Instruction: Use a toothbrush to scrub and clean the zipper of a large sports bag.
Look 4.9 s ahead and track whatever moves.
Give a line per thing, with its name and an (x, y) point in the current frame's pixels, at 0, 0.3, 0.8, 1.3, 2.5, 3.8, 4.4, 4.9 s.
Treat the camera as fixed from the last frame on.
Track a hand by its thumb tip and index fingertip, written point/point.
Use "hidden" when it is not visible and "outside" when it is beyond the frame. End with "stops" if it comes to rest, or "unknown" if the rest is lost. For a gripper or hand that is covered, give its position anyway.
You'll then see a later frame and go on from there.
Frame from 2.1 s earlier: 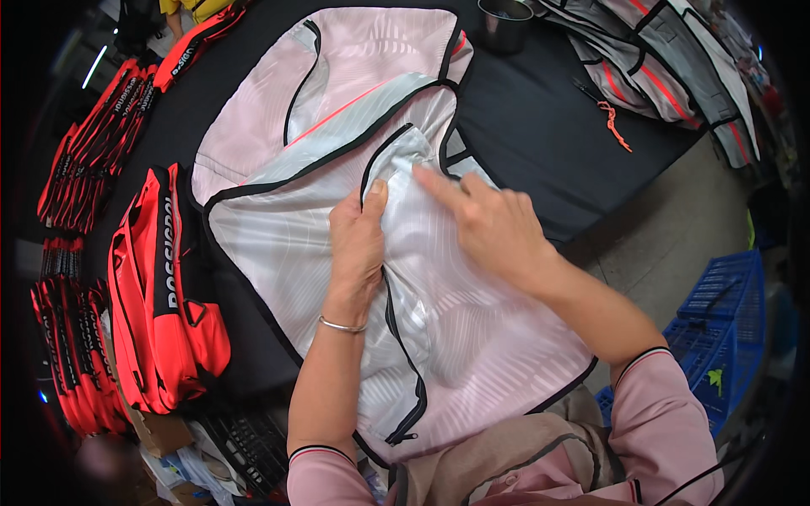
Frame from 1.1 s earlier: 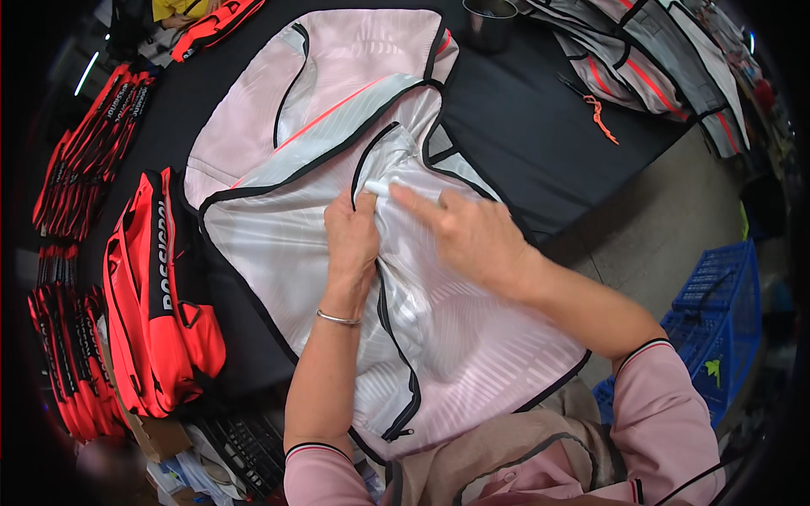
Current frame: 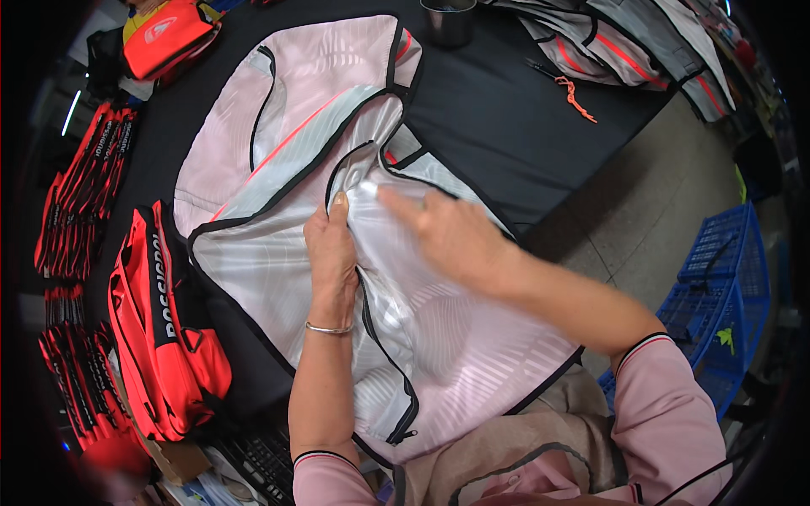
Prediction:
white and green toothbrush: (392, 200) (384, 145) (335, 204) (335, 166) (372, 230) (343, 194) (365, 117) (374, 113)
large pink and white zippered bag: (367, 247) (363, 248) (358, 246) (350, 241) (344, 247) (352, 239) (364, 233) (368, 230)
left hand: (340, 192)/(358, 195) (334, 193)/(356, 201) (334, 196)/(353, 204) (352, 205)/(358, 200) (354, 233)/(356, 216) (338, 233)/(340, 204) (367, 177)/(366, 152) (364, 186)/(365, 173)
right hand: (424, 213)/(391, 181) (405, 168)/(397, 149) (369, 191)/(360, 184) (372, 172)/(374, 162) (420, 246)/(368, 222) (377, 175)/(359, 170) (388, 152)/(378, 139) (399, 142)/(389, 131)

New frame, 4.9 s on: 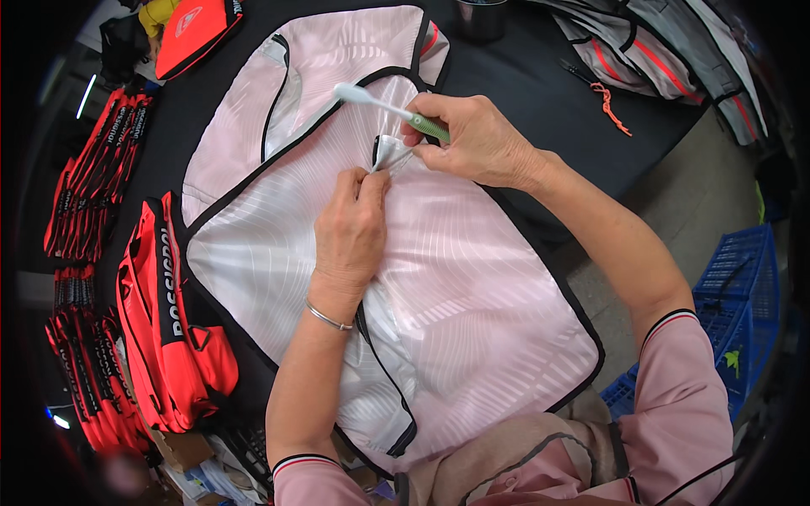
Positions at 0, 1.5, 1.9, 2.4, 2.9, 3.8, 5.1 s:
white and green toothbrush: (396, 111) (394, 96) (402, 173) (373, 154) (374, 169) (336, 193) (336, 224)
large pink and white zippered bag: (385, 238) (365, 235) (370, 238) (367, 250) (357, 251) (349, 258) (357, 262)
left hand: (382, 189)/(384, 175) (359, 188)/(379, 186) (370, 191)/(386, 189) (365, 192)/(376, 181) (352, 270)/(361, 258) (360, 266)/(372, 251) (365, 290)/(344, 251)
right hand: (422, 145)/(412, 132) (388, 133)/(390, 108) (454, 202)/(401, 168) (400, 172)/(381, 134) (408, 203)/(377, 168) (375, 209)/(375, 195) (370, 248)/(369, 224)

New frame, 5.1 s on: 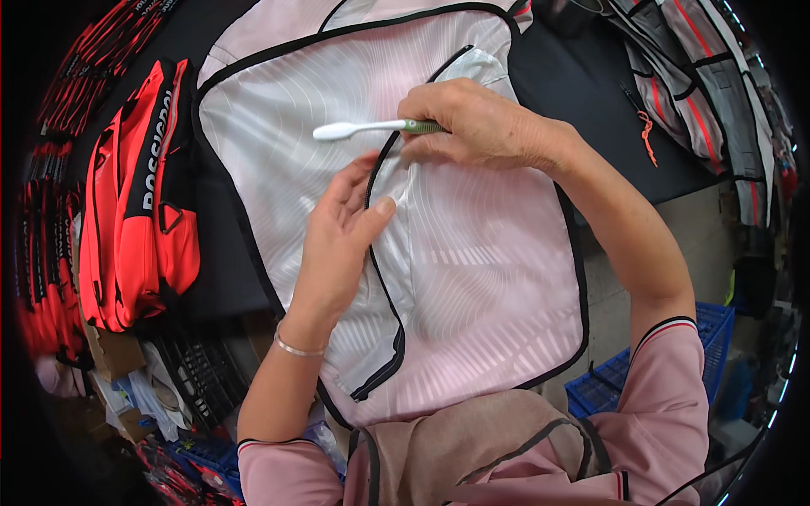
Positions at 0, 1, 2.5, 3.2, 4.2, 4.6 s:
white and green toothbrush: (383, 125) (386, 196) (372, 192) (375, 199) (413, 221) (427, 227)
large pink and white zippered bag: (392, 171) (392, 171) (387, 171) (389, 171) (390, 181) (394, 189)
left hand: (397, 200)/(378, 156) (400, 256)/(396, 262) (413, 263)/(393, 253) (400, 263)/(395, 245) (397, 262)/(404, 250) (401, 264)/(411, 246)
right hand: (411, 160)/(417, 138) (413, 207)/(409, 192) (407, 202)/(424, 186) (410, 213)/(424, 185) (470, 242)/(419, 212) (473, 259)/(420, 235)

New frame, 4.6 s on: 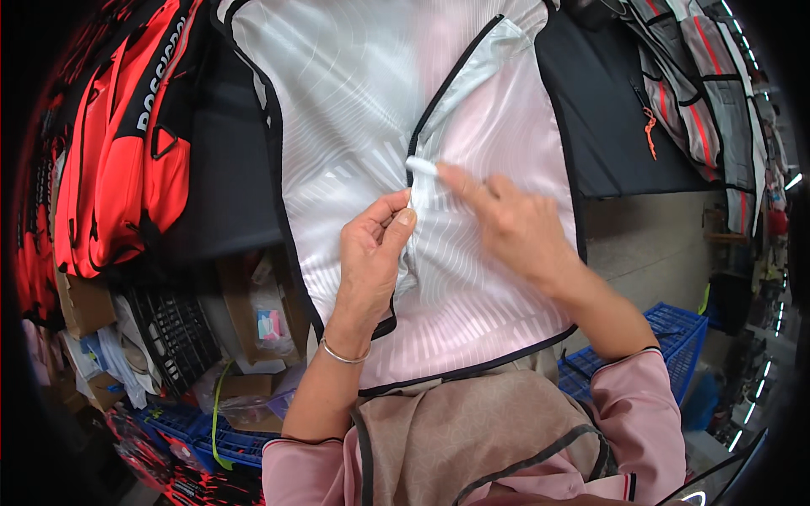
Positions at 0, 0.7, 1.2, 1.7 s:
white and green toothbrush: (443, 175) (442, 172) (439, 198) (451, 171)
left hand: (413, 209)/(422, 193) (412, 208)/(419, 187) (407, 208)/(415, 193) (415, 225)/(420, 201)
right hand: (484, 214)/(436, 180) (480, 196)/(440, 157) (485, 218)/(442, 175) (486, 197)/(451, 161)

